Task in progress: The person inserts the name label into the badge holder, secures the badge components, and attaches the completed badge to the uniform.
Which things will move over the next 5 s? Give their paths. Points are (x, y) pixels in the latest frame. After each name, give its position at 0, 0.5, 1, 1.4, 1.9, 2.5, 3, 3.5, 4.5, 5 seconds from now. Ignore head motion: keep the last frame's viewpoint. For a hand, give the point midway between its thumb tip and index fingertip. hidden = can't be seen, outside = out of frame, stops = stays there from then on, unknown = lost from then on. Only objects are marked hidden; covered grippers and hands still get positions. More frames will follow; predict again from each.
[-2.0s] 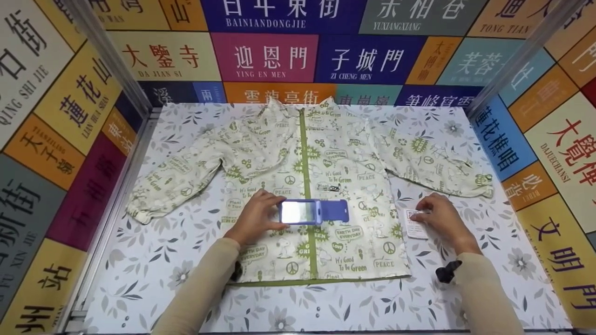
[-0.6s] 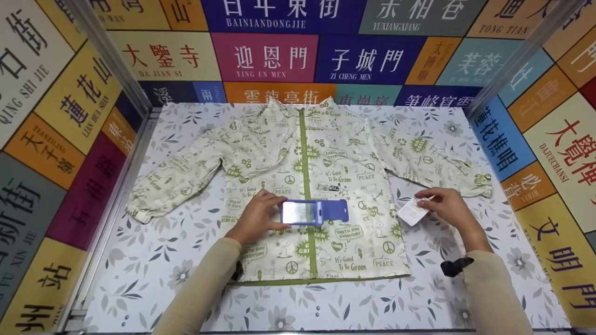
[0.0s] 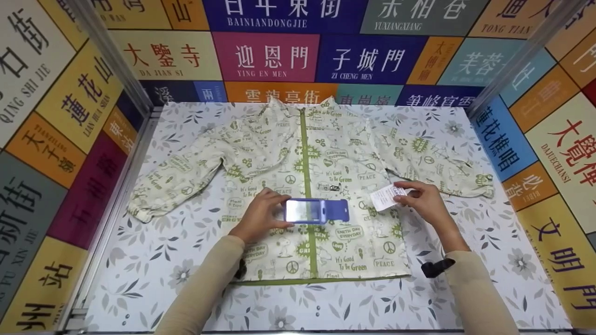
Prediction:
white name label card: (387, 196) (355, 200) (340, 204) (336, 204) (334, 205) (331, 205) (327, 206) (322, 206) (317, 205) (315, 205)
right hand: (400, 186) (368, 192) (353, 195) (349, 197) (345, 199) (342, 200) (338, 201) (335, 201) (329, 201) (329, 199)

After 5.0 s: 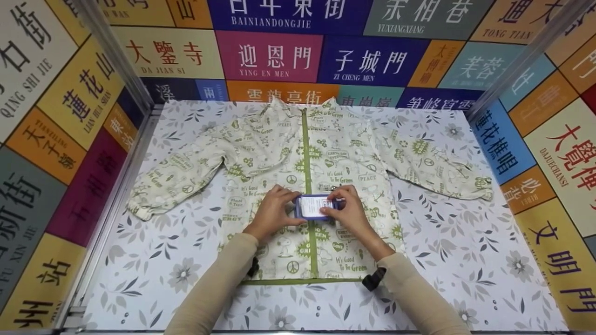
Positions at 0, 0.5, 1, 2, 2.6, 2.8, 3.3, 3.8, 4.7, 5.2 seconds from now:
white name label card: (317, 206) (314, 206) (305, 206) (296, 206) stops
blue badge holder frame with clear window: (317, 207) (314, 207) (304, 207) (295, 207) stops
left hand: (310, 203) (307, 204) (298, 204) (289, 204) stops
right hand: (330, 200) (336, 190) (348, 194) (347, 207) (347, 210) (347, 211) (353, 206) (356, 204) (350, 205) (349, 205)

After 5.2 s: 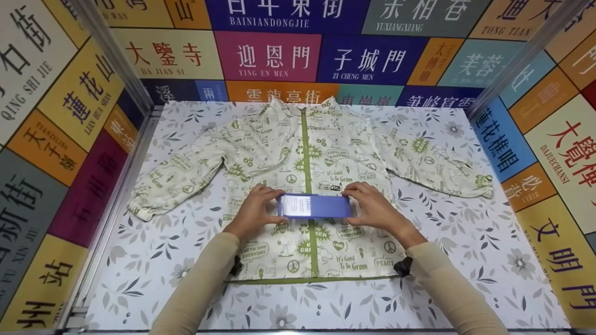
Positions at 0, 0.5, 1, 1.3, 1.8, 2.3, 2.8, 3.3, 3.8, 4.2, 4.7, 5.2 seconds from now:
blue badge holder back cover: (330, 207) (327, 206) (321, 206) (318, 206) (316, 204) (315, 203) (314, 204) (312, 204) (311, 203) (308, 204) (308, 202) (308, 198)
right hand: (349, 204) (346, 203) (341, 202) (337, 201) (335, 200) (337, 199) (338, 201) (336, 199) (334, 199) stops

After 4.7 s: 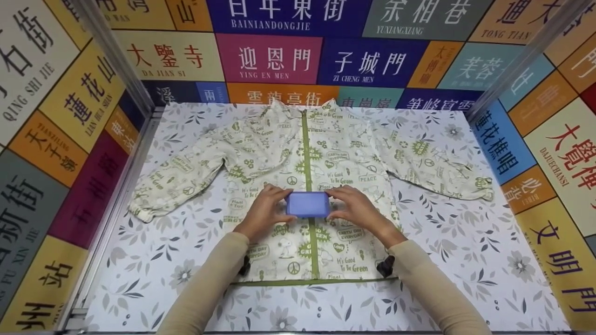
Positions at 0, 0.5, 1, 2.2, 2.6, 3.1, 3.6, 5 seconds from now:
right hand: (332, 200) (333, 197) (332, 192) (329, 174) (327, 166) (325, 168) (326, 166) (342, 185)

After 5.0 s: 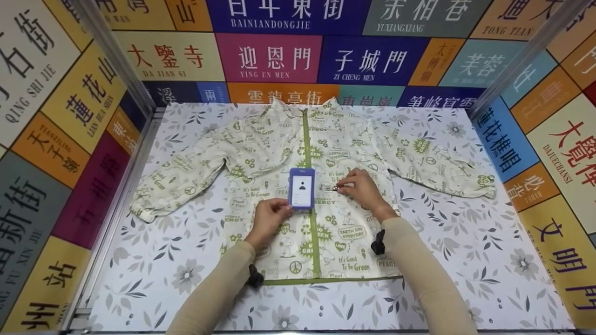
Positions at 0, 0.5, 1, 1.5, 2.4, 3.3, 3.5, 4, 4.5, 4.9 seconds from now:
white name label card: (302, 191) (302, 191) (303, 190) (308, 192) (315, 197) (312, 193) (312, 190) (313, 194) (309, 194) (305, 200)
blue badge holder frame with clear window: (302, 189) (302, 189) (303, 188) (308, 190) (315, 196) (313, 192) (313, 188) (313, 191) (310, 192) (306, 198)
metal badge clip with clear strap: (334, 188) (335, 187) (340, 181) (338, 173) (325, 162) (320, 166) (318, 167) (314, 168) (312, 172) (310, 173)
left hand: (298, 202) (298, 201) (299, 202) (303, 203) (308, 206) (306, 200) (306, 192) (317, 178) stops
right hand: (343, 183) (343, 184) (345, 178) (343, 163) (329, 154) (325, 155) (324, 156) (320, 159) (318, 160) (316, 161)

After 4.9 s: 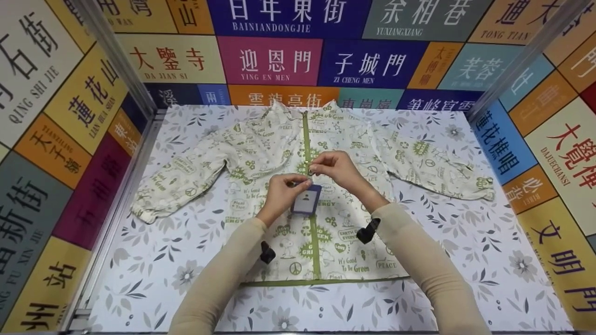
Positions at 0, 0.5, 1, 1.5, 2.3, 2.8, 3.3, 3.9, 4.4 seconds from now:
white name label card: (305, 201) (304, 207) (298, 207) (295, 209) (294, 211) stops
blue badge holder frame with clear window: (306, 199) (304, 205) (298, 205) (295, 208) (294, 210) stops
metal badge clip with clear strap: (310, 174) (307, 174) (301, 174) (294, 177) stops
left hand: (318, 175) (315, 177) (306, 178) (298, 178) (275, 166) stops
right hand: (316, 163) (313, 164) (305, 162) (299, 165) (295, 168) (292, 173) stops

